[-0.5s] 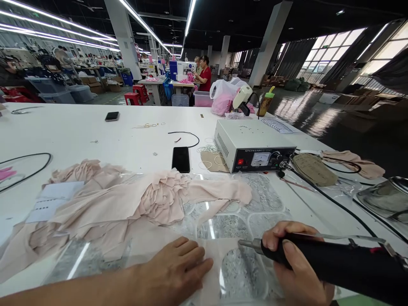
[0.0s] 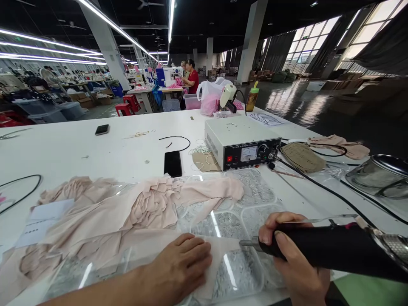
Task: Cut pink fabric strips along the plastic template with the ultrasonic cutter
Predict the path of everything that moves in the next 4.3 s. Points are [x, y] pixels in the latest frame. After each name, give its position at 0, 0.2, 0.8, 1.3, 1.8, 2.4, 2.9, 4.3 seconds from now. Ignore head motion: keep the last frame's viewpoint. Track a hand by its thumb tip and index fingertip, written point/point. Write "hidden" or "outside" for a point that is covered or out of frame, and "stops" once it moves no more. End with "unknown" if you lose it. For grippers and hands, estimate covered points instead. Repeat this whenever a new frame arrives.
black handheld ultrasonic cutter: [325, 249] [335, 249] [343, 253] [342, 257] [338, 257] [330, 248] [324, 242] [285, 228]
thin pale pink fabric piece: [201, 262] [201, 259] [203, 255] [200, 250] [196, 252] [196, 251] [192, 248] [188, 253]
left hand: [207, 274]/[214, 261] [204, 265]/[211, 258] [210, 258]/[219, 250] [224, 267]/[231, 249] [230, 273]/[232, 249] [241, 283]/[238, 250] [242, 281]/[240, 250] [247, 286]/[239, 251]
right hand: [278, 227]/[281, 228] [281, 228]/[285, 228] [291, 234]/[293, 230] [294, 237]/[297, 235] [297, 243]/[302, 236] unknown

